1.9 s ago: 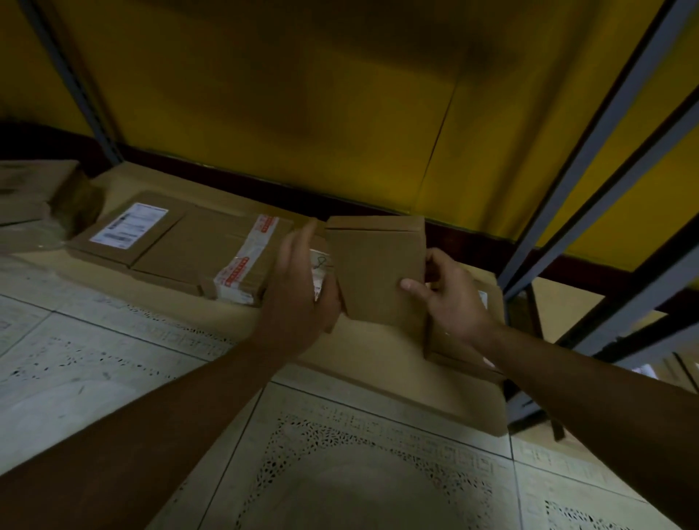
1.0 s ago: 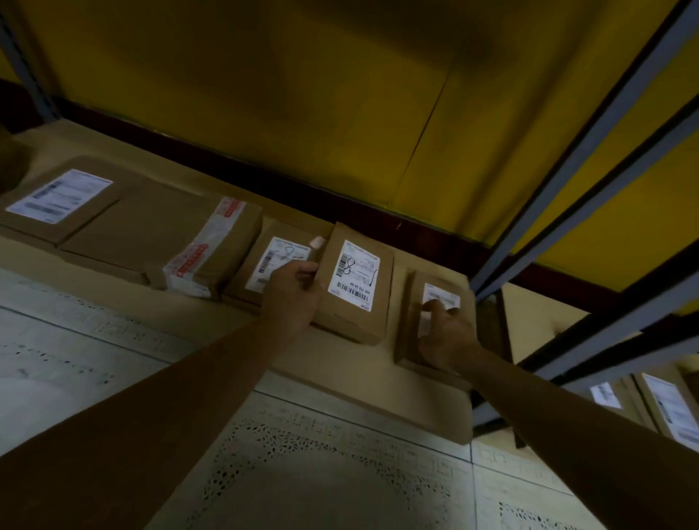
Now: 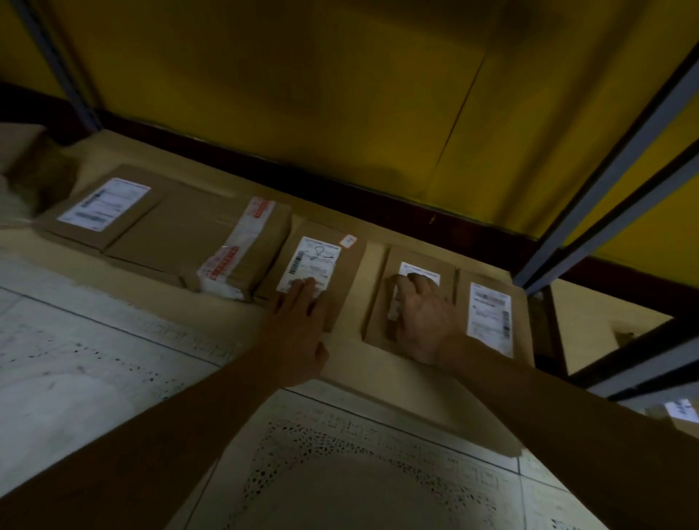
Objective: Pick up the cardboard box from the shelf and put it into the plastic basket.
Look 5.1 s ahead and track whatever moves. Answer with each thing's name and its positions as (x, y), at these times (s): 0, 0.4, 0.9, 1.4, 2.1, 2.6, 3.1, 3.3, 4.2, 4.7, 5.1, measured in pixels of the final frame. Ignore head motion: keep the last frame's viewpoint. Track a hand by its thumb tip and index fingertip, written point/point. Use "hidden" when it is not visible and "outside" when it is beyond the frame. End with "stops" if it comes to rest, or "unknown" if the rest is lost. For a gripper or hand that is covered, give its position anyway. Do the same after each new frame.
flat cardboard box with label and small red sticker: (311, 268) (298, 322) (306, 236) (319, 270) (346, 271) (335, 274) stops
cardboard box with red-and-white tape: (240, 246) (240, 246) (240, 246) (240, 246) (240, 246) (247, 230) (252, 236) (252, 239) (280, 217) (224, 223) outside
left hand: (322, 340)/(323, 290) (279, 401)/(308, 357) (227, 238)/(200, 190) (270, 276)/(268, 267) (308, 271)/(302, 265) (252, 289)/(260, 272) (209, 277)/(210, 247) (214, 256)/(206, 225) (238, 256)/(226, 220) (165, 259)/(142, 222) outside
right hand: (388, 326)/(396, 275) (342, 328)/(344, 272) (333, 262)/(336, 239) (372, 295)/(360, 229) (415, 321)/(428, 290) (326, 280)/(332, 262) (268, 268)/(269, 243) (263, 258)/(276, 222) (323, 186)/(330, 200) (285, 195)/(285, 209) outside

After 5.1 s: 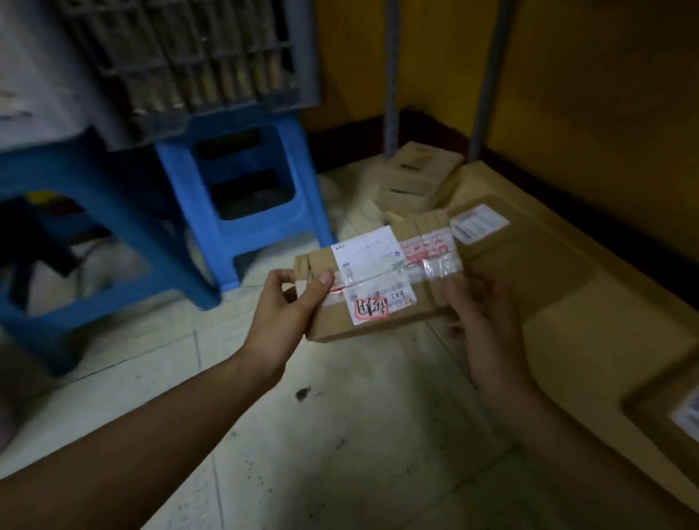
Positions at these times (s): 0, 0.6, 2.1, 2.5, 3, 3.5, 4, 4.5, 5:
cardboard box with red-and-white tape: (379, 276) outside outside outside hidden hidden hidden hidden hidden
flat cardboard box with white label: (522, 268) (522, 268) (522, 268) (522, 268) (522, 268) (522, 268) (522, 268) (514, 271) (513, 282)
right hand: (450, 278)/(457, 262) outside outside outside outside outside (510, 275)/(534, 251) (533, 285)/(561, 281) (541, 293)/(556, 313)

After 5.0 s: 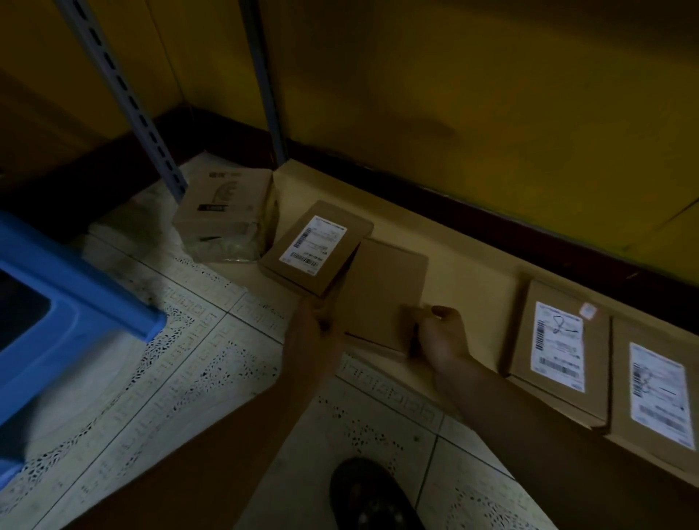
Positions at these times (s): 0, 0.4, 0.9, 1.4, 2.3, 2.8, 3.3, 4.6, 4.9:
flat cardboard box with white label: (380, 297) (404, 248) hidden hidden hidden (368, 203) (449, 306) (471, 325) (471, 325)
flat cardboard box with white label: (315, 247) (315, 247) (315, 247) (315, 247) (315, 247) (315, 247) (315, 247) (288, 280) (217, 265)
left hand: (342, 316)/(333, 309) (334, 274)/(333, 265) unknown
right hand: (409, 306)/(426, 312) (455, 234)/(450, 255) outside unknown

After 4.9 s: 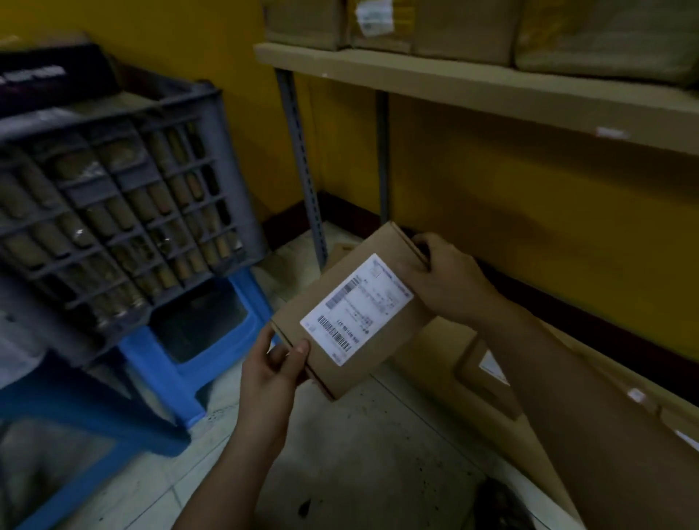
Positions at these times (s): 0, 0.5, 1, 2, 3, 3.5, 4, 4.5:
flat cardboard box with white label: (356, 309) (297, 298) (259, 273) (178, 263) (331, 315) (403, 313) (432, 325) (438, 315)
left hand: (303, 342)/(288, 314) (194, 321)/(194, 316) (143, 306)/(115, 253) (31, 342)/outside (269, 361)/(255, 355) (372, 342)/(350, 320) (348, 298)/(348, 284) (333, 268)/(317, 260)
right hand: (396, 261)/(406, 242) (357, 251)/(346, 251) (318, 254)/(313, 254) (274, 258)/(267, 222) (361, 334)/(377, 310) (432, 322)/(437, 319) (458, 309)/(475, 310) (381, 275)/(385, 274)

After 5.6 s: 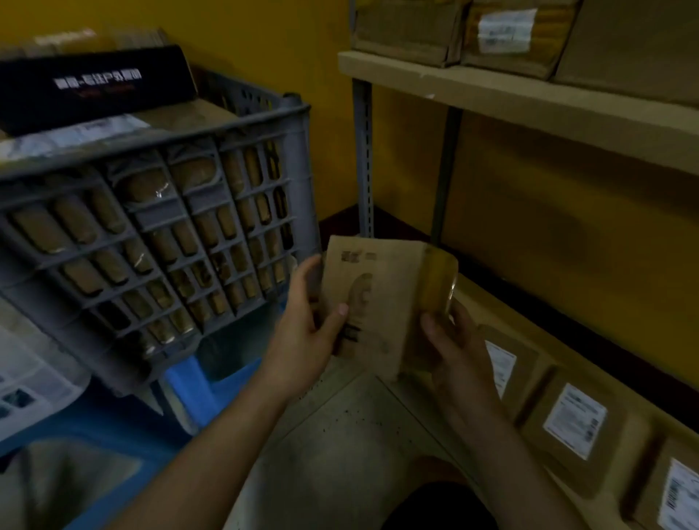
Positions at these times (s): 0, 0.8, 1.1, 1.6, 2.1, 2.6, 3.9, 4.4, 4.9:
printed cardboard box wrapped in clear tape: (386, 304) (410, 325) (411, 315) (383, 325) (407, 316) (416, 305) hidden hidden hidden
large cardboard box with green characters and yellow tape: (406, 27) hidden hidden hidden hidden hidden outside (435, 22) outside
left hand: (348, 301)/(335, 259) (364, 314)/(373, 281) (364, 295)/(369, 281) (350, 315)/(353, 289) (353, 357)/(357, 312) (368, 324)/(373, 294) outside outside outside
right hand: (420, 315)/(433, 286) (448, 349)/(476, 322) (446, 342)/(468, 315) (414, 341)/(419, 367) (432, 317)/(426, 335) (444, 319)/(437, 336) outside outside outside

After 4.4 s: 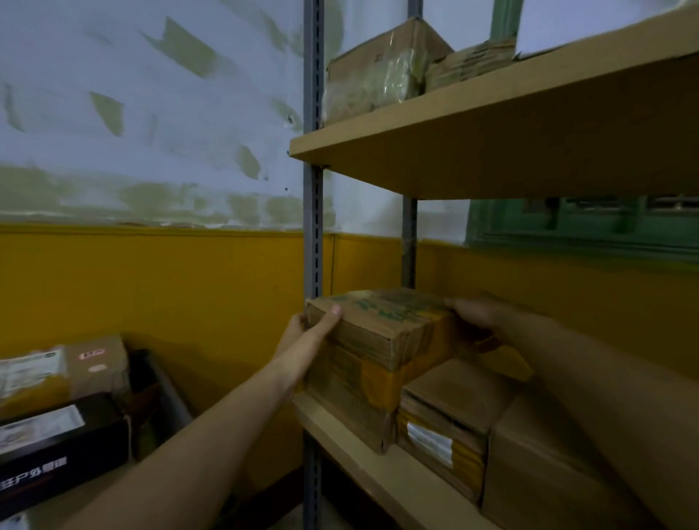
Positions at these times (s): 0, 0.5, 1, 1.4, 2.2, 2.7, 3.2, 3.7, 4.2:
large cardboard box with green characters and yellow tape: (377, 355) (337, 304) (182, 246) outside outside outside outside (144, 236) (314, 259)
left hand: (339, 301)/(312, 309) (275, 244)/(239, 226) (92, 159)/(103, 164) outside outside outside outside outside/(2, 280) (236, 243)/(225, 260)
right hand: (441, 299)/(450, 324) (411, 241)/(422, 265) (284, 226)/(303, 250) outside outside outside outside (370, 173)/(370, 194) (456, 346)/(476, 342)

